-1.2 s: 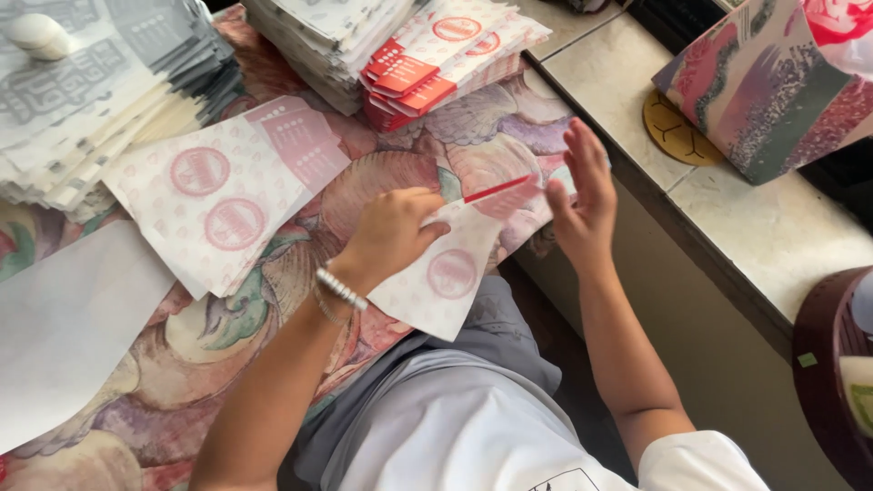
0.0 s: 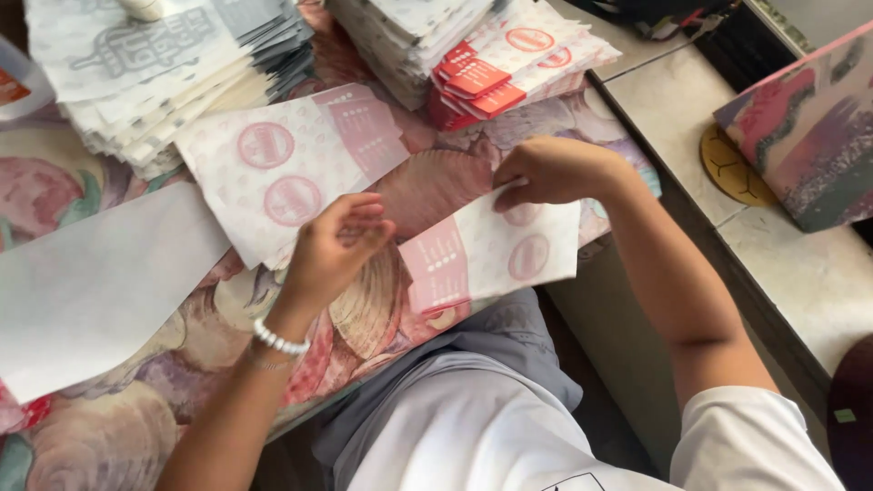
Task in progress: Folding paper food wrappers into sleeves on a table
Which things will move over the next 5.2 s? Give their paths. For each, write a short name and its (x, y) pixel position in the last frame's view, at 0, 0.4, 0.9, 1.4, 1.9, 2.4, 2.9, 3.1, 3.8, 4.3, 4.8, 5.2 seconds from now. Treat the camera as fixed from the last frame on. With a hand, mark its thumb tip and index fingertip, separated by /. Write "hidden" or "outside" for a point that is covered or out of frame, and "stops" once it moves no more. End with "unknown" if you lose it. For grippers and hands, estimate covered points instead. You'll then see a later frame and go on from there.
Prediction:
red and white printed paper wrapper: (494, 251) (485, 239) (474, 208) (496, 218) (490, 225) stops
left hand: (391, 226)/(378, 201) (398, 237)/(401, 229) (384, 218)/(387, 215) (420, 279)/(427, 274) (417, 282)/(419, 278) (413, 279)/(416, 274) (412, 280)/(413, 278) (411, 282)/(411, 280) (407, 279)/(409, 277) (421, 284)/(432, 280) (422, 278)/(429, 276) (414, 281)/(421, 273)
right hand: (496, 210)/(502, 199) (469, 197)/(460, 187) (460, 292)/(451, 287) (455, 295)/(441, 280) (446, 278)/(441, 273) (449, 276)/(445, 270) (467, 269)/(466, 268) (478, 266)/(477, 265) (491, 261)/(492, 260) (474, 265)/(475, 267) (489, 258)/(489, 261) (513, 256)/(507, 257)

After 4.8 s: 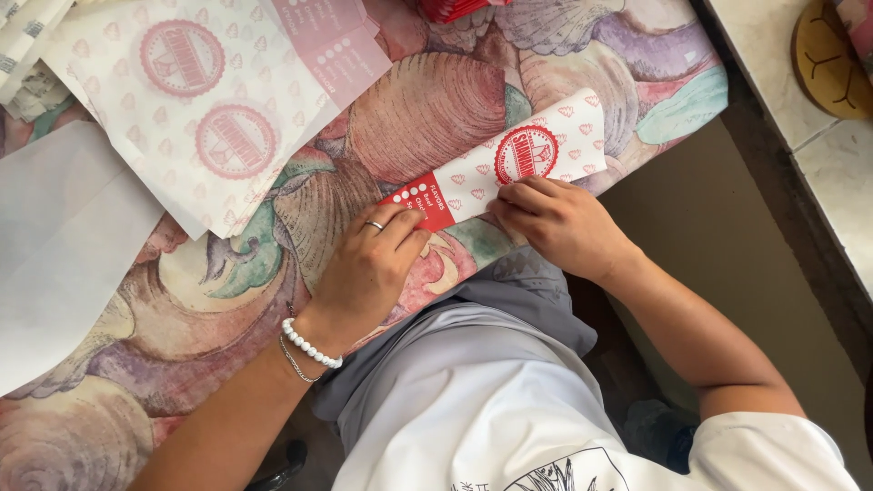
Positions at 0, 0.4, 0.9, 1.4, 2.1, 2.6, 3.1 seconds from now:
left hand: (418, 238)/(426, 233) (409, 240)/(417, 230) (420, 238)/(427, 214) (425, 238)/(429, 215) (425, 243)/(460, 218) (436, 243)/(453, 229) (430, 237)/(448, 226)
right hand: (502, 210)/(502, 212) (531, 203)/(523, 203) (500, 198)/(494, 189) (478, 167)/(483, 164) (496, 219)/(484, 210) (557, 187)/(545, 190) (570, 192)/(561, 184)

